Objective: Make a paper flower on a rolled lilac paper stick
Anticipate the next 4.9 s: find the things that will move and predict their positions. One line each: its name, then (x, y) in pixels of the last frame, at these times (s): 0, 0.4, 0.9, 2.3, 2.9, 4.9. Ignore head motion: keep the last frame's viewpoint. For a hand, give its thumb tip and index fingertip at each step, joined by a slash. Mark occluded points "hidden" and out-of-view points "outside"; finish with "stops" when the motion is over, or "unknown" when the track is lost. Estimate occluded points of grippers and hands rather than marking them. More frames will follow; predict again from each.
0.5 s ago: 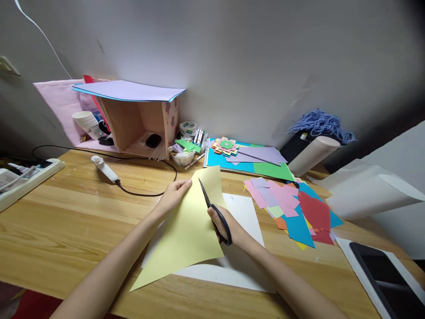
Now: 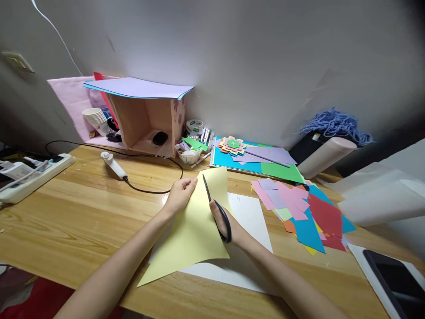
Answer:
black-handled scissors: (216, 211) (215, 211) (215, 209) (248, 197) (352, 202) (316, 215)
large yellow paper sheet: (191, 229) (191, 229) (191, 229) (209, 251) (239, 228) (222, 196)
yellow paper offcut strip: hidden hidden hidden (232, 209) (311, 199) (302, 200)
left hand: (199, 180)/(196, 192) (199, 179)/(196, 191) (200, 180)/(196, 192) (229, 202)/(226, 213) (247, 180)/(244, 182) (213, 230)/(210, 222)
right hand: (209, 200)/(201, 213) (208, 203)/(209, 217) (208, 200)/(209, 214) (236, 206)/(248, 200) (330, 201)/(343, 203) (238, 223)/(233, 226)

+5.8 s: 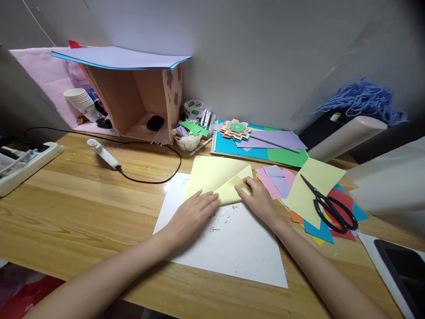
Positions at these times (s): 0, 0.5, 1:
left hand: (210, 212)/(222, 204) (225, 241)/(230, 208) unknown

